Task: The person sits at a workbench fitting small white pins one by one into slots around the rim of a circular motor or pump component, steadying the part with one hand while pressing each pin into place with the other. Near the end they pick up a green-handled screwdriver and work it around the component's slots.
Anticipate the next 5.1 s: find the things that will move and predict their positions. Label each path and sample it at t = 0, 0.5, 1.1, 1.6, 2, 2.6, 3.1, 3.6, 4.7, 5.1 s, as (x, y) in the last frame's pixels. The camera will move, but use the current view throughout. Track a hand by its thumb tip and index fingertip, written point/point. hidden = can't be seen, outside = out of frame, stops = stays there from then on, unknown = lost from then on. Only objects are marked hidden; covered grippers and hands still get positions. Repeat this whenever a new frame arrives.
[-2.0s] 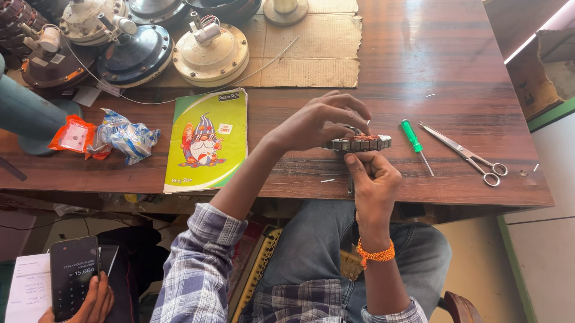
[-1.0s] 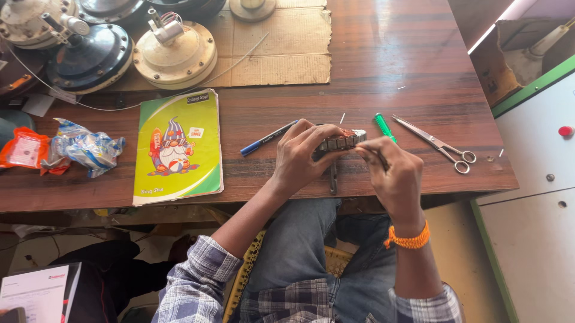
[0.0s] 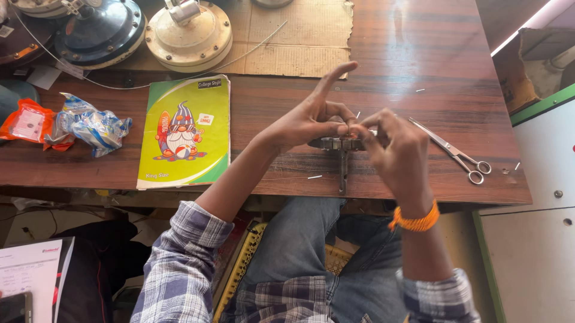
left hand: (350, 132)/(351, 62) (351, 152)/(364, 107) (363, 157)/(365, 134) (364, 139)/(342, 94) (350, 130)/(348, 61) (355, 150)/(360, 111) (366, 156)/(365, 133) (361, 151)/(362, 126) (354, 132)/(358, 57) (349, 135)/(361, 83)
right hand: (354, 127)/(366, 127) (357, 161)/(358, 165) (393, 126)/(394, 127) (353, 107)/(358, 105) (352, 128)/(359, 128) (371, 151)/(373, 154) (377, 137)/(381, 137) (373, 130)/(382, 130) (354, 146)/(359, 150) (357, 158)/(360, 167)

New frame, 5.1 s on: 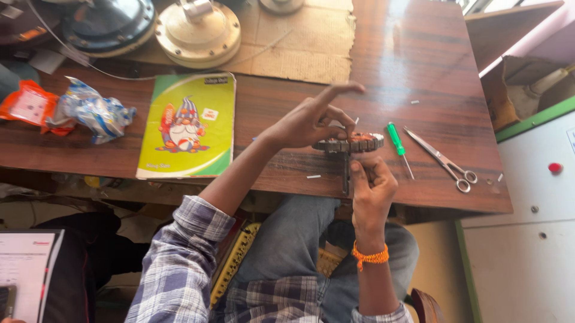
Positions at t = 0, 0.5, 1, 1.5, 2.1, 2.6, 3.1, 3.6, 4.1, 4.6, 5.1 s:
left hand: (347, 140)/(361, 90) (349, 152)/(361, 123) (349, 159)/(360, 135) (357, 153)/(358, 122) (351, 137)/(356, 70) (335, 134)/(348, 78) (346, 150)/(350, 126) (354, 162)/(359, 136) (356, 141)/(345, 106) (345, 137)/(353, 76) (351, 160)/(360, 124)
right hand: (353, 163)/(355, 171) (365, 167)/(366, 167) (386, 149)/(393, 151) (361, 108)/(371, 111) (350, 142)/(358, 145) (341, 154)/(344, 162) (358, 156)/(362, 152) (359, 135)/(368, 134) (357, 122)/(366, 123) (342, 148)/(352, 154) (367, 160)/(372, 167)

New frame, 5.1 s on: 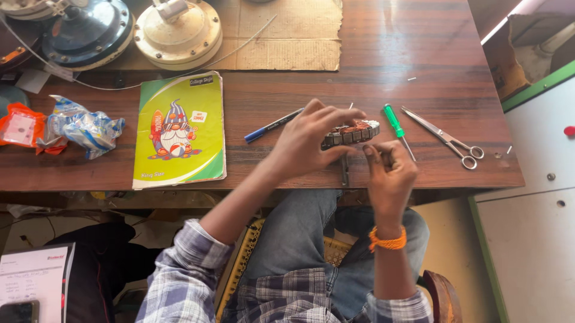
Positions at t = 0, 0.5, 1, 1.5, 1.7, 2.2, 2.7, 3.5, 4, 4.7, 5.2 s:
left hand: (349, 148)/(354, 109) (349, 151)/(358, 126) (354, 129)/(335, 70) (348, 121)/(351, 46) (343, 121)/(354, 58) (352, 142)/(352, 108) (365, 143)/(359, 120) (347, 121)/(343, 49) (348, 135)/(359, 98) (356, 150)/(362, 125) (358, 124)/(337, 68)
right hand: (367, 145)/(372, 152) (364, 122)/(370, 120) (354, 106)/(362, 106) (340, 136)/(346, 140) (337, 146)/(340, 156) (382, 149)/(381, 153) (367, 110)/(376, 114) (347, 129)/(355, 131) (352, 146)/(352, 147) (367, 130)/(372, 130) (359, 112)/(370, 109)

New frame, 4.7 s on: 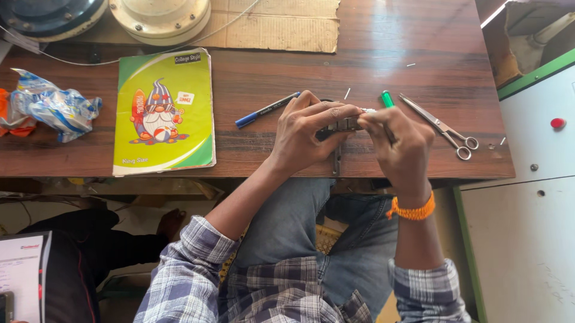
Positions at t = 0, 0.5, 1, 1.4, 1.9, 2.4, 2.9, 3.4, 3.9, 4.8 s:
round motor stator with copper windings and shaft: (335, 125) (340, 119) (337, 122) (343, 120) (348, 124) (337, 124) (339, 122) stops
left hand: (351, 138)/(358, 113) (355, 111)/(334, 51) (345, 110)/(347, 30) (340, 118)/(359, 72) (352, 133)/(357, 105) (345, 137)/(355, 109) (347, 136)/(352, 109) (348, 133)/(353, 107) (355, 110)/(346, 57) (340, 117)/(356, 77)
right hand: (364, 118)/(368, 118) (355, 99)/(367, 96) (342, 119)/(354, 119) (336, 143)/(340, 152) (384, 133)/(387, 134) (367, 115)/(371, 110) (360, 97)/(365, 96) (360, 91)/(368, 91) (353, 85)/(361, 83) (336, 135)/(340, 142)

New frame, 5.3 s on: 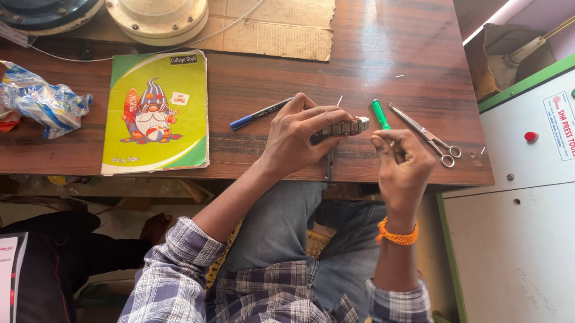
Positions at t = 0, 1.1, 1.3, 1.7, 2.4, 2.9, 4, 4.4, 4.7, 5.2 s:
left hand: (342, 143)/(348, 118) (346, 126)/(343, 55) (344, 117)/(350, 43) (338, 125)/(357, 76) (352, 142)/(351, 117) (350, 141)/(349, 110) (341, 123)/(355, 60) (350, 132)/(349, 101) (350, 142)/(351, 116) (346, 135)/(342, 104)
right hand: (372, 135)/(378, 134) (346, 99)/(356, 98) (343, 120)/(349, 122) (331, 149)/(331, 156) (376, 128)/(382, 132) (353, 110)/(360, 110) (341, 142)/(341, 147) (362, 146)/(362, 145) (374, 128)/(382, 126) (350, 111)/(360, 110)

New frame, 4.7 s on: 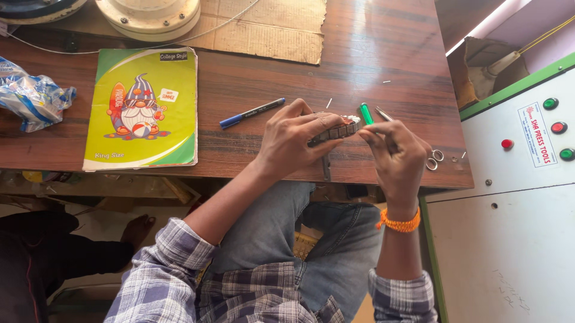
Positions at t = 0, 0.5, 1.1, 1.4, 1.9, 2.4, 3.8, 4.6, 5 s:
left hand: (339, 144)/(340, 119) (334, 137)/(332, 106) (332, 123)/(332, 54) (327, 122)/(335, 50) (322, 128)/(339, 91) (333, 138)/(339, 115) (340, 129)/(337, 95) (328, 121)/(334, 47) (319, 125)/(326, 54)
right hand: (362, 131)/(369, 128) (339, 113)/(348, 113) (334, 106)/(346, 104) (326, 137)/(334, 140) (318, 146)/(319, 148) (338, 149)/(339, 149) (338, 100)/(348, 103) (328, 139)/(333, 144) (313, 146)/(316, 153)

